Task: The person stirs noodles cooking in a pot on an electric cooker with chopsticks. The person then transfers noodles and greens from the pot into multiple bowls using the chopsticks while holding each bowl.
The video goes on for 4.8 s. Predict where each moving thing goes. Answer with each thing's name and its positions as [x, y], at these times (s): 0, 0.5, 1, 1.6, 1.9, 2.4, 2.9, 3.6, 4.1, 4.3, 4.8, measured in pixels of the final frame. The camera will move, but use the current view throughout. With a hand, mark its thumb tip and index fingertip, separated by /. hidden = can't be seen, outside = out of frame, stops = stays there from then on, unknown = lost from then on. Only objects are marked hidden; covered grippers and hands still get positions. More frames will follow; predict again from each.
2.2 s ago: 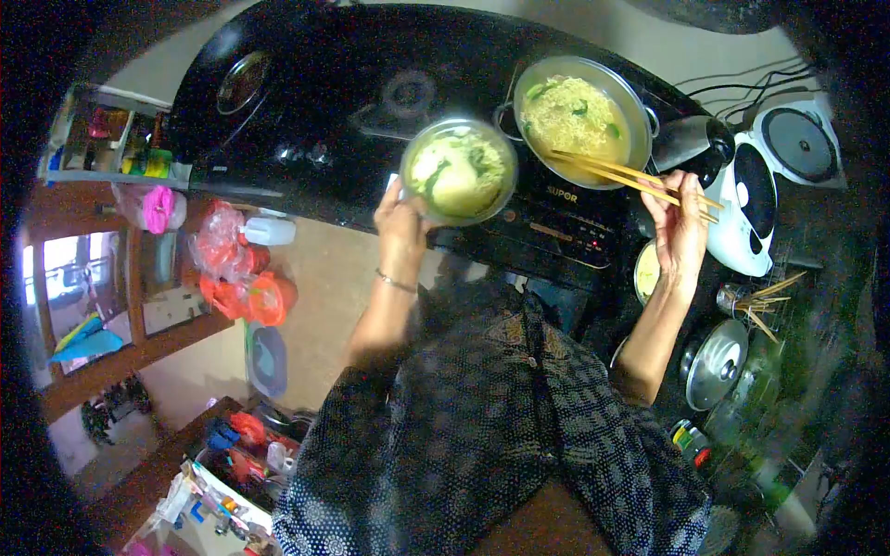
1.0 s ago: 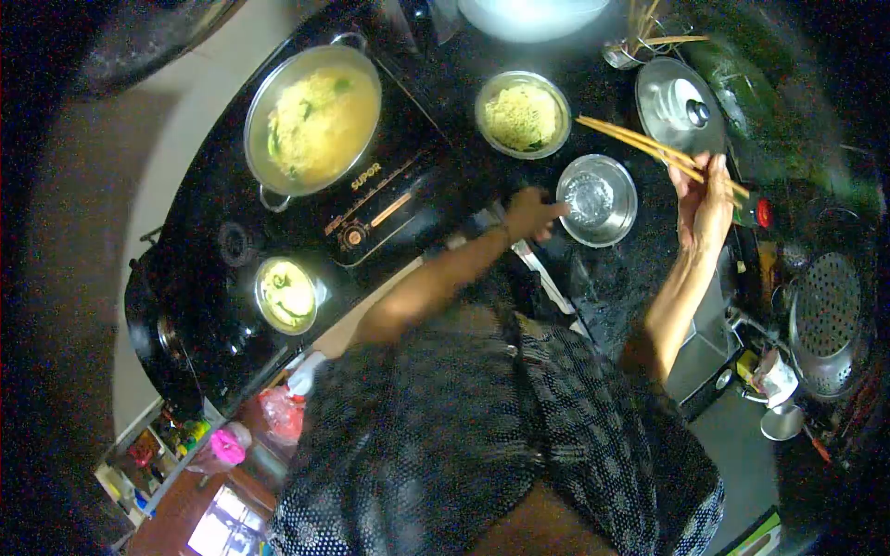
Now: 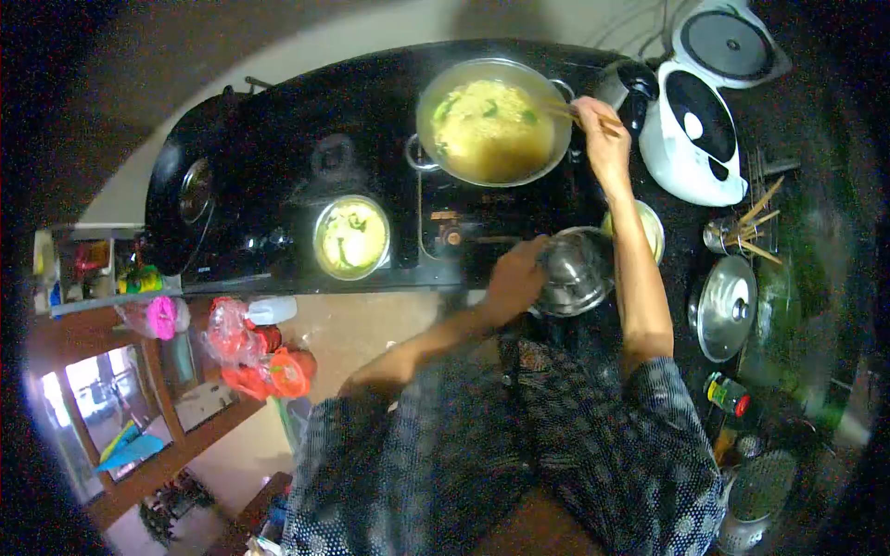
steel bowl: [573, 271] [430, 246] [420, 230] [411, 212] [417, 190] [437, 159] [457, 149] [442, 144] [405, 160] [404, 165] [400, 169]
pair of wooden chopsticks: [577, 117] [539, 125] [514, 118] [543, 107] [573, 66] outside outside [603, 118] [523, 137] [514, 131] [537, 97]
clump of noodles with greens: [484, 120] [484, 120] [474, 122] [467, 120] [477, 90] [466, 28] [462, 36] [451, 143] [413, 157] [411, 162] [411, 167]
left hand: [538, 267]/[545, 239] [397, 270]/[400, 263] [392, 268]/[397, 260] [389, 249]/[391, 239] [398, 228]/[396, 213] [416, 189]/[414, 176] [436, 178]/[434, 166] [417, 176]/[415, 159] [385, 195]/[380, 181] [383, 201]/[378, 186] [381, 204]/[379, 192]
right hand: [585, 108]/[580, 104] [574, 102]/[563, 101] [525, 103]/[517, 107] [577, 94]/[559, 102] [617, 57]/[596, 65] outside outside [637, 101]/[620, 110] [538, 120]/[527, 130] [528, 112]/[521, 120] [575, 82]/[558, 92]

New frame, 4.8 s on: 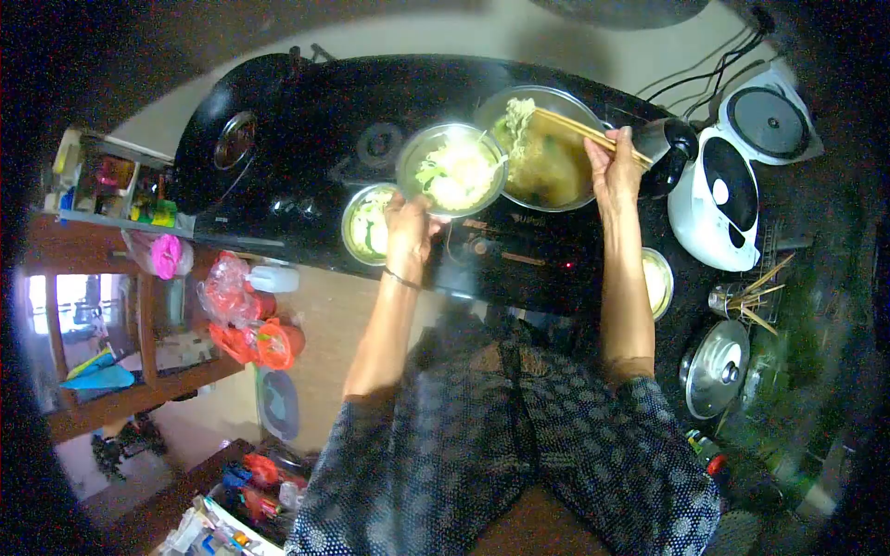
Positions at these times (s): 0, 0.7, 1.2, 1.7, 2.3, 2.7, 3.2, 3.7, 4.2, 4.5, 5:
steel bowl: [452, 170] [464, 163] [471, 174] [468, 179] [432, 186] [431, 199] [454, 187] [455, 182] [440, 194] stops
pair of wooden chopsticks: [591, 135] [573, 140] [576, 165] [561, 156] [568, 162] [554, 145] [580, 109] [582, 148] [547, 149] stops
clump of noodles with greens: [456, 171] [465, 166] [472, 175] [470, 181] [436, 187] [433, 200] [457, 188] [458, 184] [444, 194] stops
left hand: [426, 197]/[426, 185] [438, 190]/[438, 174] [440, 197]/[440, 181] [439, 201]/[439, 185] [407, 214]/[405, 198] [406, 227]/[402, 211] [427, 213]/[426, 195] [431, 209]/[429, 190] [412, 222]/[411, 203] stops
right hand: [628, 130]/[611, 135] [592, 115]/[578, 123] [595, 153]/[581, 153] [613, 134]/[592, 142] [580, 144]/[572, 147] [581, 136]/[570, 142] [643, 111]/[624, 115] [620, 129]/[603, 137] [563, 137]/[555, 141] [582, 134]/[572, 138] [579, 133]/[566, 137]

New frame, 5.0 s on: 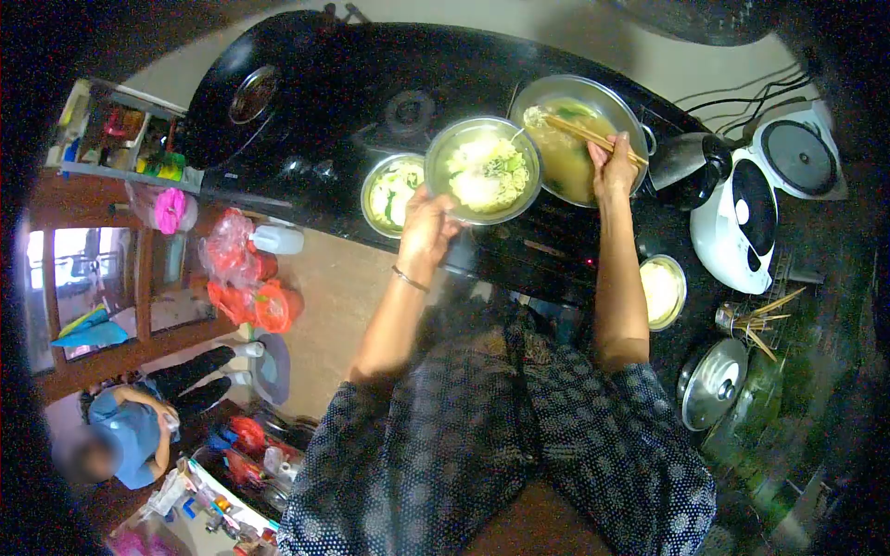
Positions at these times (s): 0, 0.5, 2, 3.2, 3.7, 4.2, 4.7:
steel bowl: [484, 170] [490, 167] [544, 170] [594, 277] [618, 369] [610, 367] [610, 367]
steel bowl of noodles: [661, 292] [661, 292] [661, 292] [661, 292] [661, 292] [678, 313] [674, 318]
pair of wooden chopsticks: [595, 139] [632, 125] [643, 183] [715, 335] [712, 393] [704, 302] [656, 172]
clump of noodles with greens: [487, 171] [494, 168] [545, 173] [590, 276] [611, 365] stops
left hand: [452, 196]/[451, 177] [458, 193]/[458, 173] [509, 187]/[514, 167] [560, 278]/[570, 264] [605, 361]/[611, 354] [642, 297]/[629, 277] [634, 293]/[643, 294]
right hand: [625, 133]/[611, 135] [679, 133]/[661, 135] [681, 196]/[664, 189] [759, 361]/[744, 349] [738, 422]/[729, 411] [736, 320]/[726, 311] [660, 168]/[657, 165]

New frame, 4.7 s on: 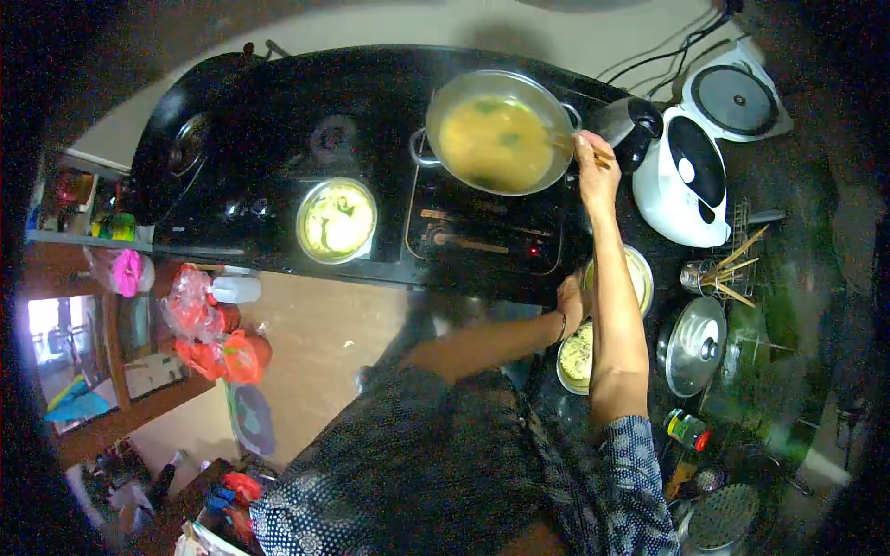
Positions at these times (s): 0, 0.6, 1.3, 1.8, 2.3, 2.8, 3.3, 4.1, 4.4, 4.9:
steel bowl of noodles: [619, 282] [453, 247] [409, 198] [405, 200] [410, 189] [411, 185] [406, 187] stops
pair of wooden chopsticks: [580, 145] [538, 168] [538, 140] [519, 130] [537, 105] [543, 146] [537, 155] [546, 102] [551, 87] [566, 159]
left hand: [585, 273]/[596, 272] [431, 274]/[431, 254] [391, 232]/[392, 209] [393, 239]/[386, 213] [393, 224]/[390, 199] [391, 221]/[387, 196] stops
right hand: [583, 139]/[580, 137] [553, 148]/[543, 146] [559, 131]/[550, 132] [538, 120]/[530, 122] [596, 104]/[580, 108] [579, 130]/[566, 133] [544, 138]/[538, 139] [603, 97]/[586, 102] [628, 87]/[604, 91] [582, 141]/[571, 143]

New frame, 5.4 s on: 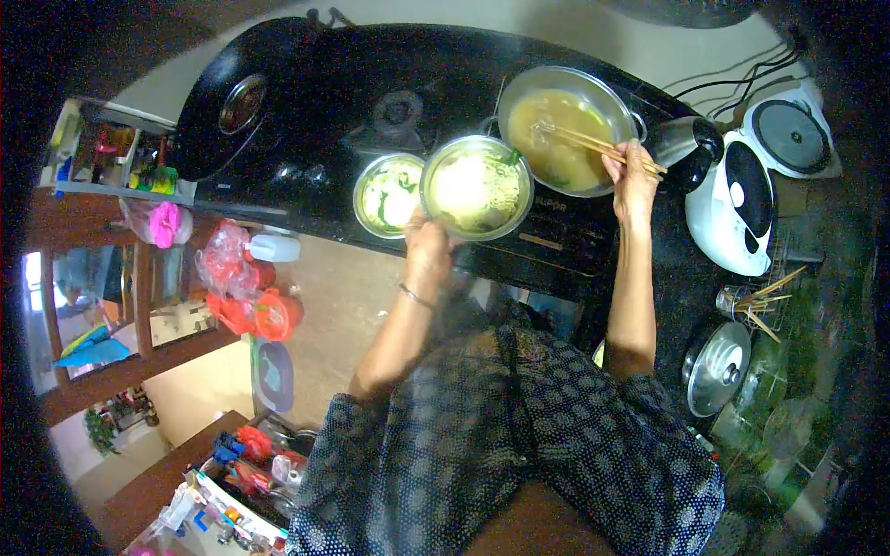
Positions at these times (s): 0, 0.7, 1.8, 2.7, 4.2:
pair of wooden chopsticks: [602, 147] [622, 159] [577, 130] [595, 123] [619, 155]
right hand: [635, 142]/[624, 144] [641, 142]/[631, 140] [599, 122]/[592, 123] [633, 127]/[617, 126] [662, 148]/[642, 150]

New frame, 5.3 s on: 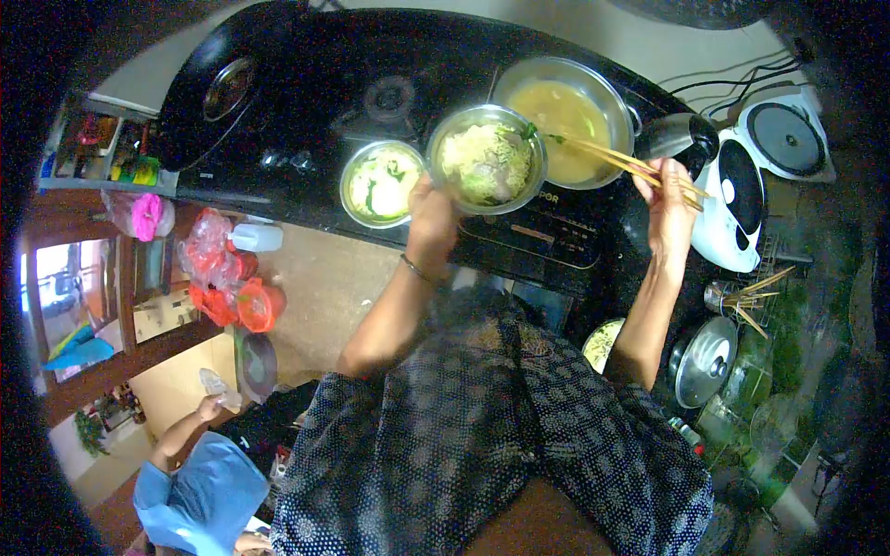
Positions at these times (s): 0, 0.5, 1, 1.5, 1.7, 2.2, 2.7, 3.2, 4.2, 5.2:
steel bowl of noodles: [487, 160] [494, 154] [492, 149] [494, 150] [489, 152] [492, 162] [475, 172] [483, 176] [517, 204] [540, 253]
pair of wooden chopsticks: [634, 167] [623, 176] [652, 181] [610, 181] [641, 183] [652, 181] [638, 177] [627, 162] [625, 193] hidden
left hand: [457, 192]/[462, 167] [462, 185]/[464, 158] [463, 180]/[465, 156] [463, 182]/[464, 153] [461, 180]/[461, 152] [460, 194]/[459, 161] [443, 199]/[443, 169] [450, 203]/[454, 175] [473, 245]/[487, 224] [492, 277]/[511, 262]
right hand: [668, 161]/[654, 159] [653, 169]/[638, 168] [692, 179]/[677, 176] [632, 171]/[621, 167] [685, 177]/[669, 170] [668, 170]/[657, 171] [650, 162]/[642, 163] [655, 159]/[643, 158] [636, 185]/[640, 188] [625, 172]/[614, 180]

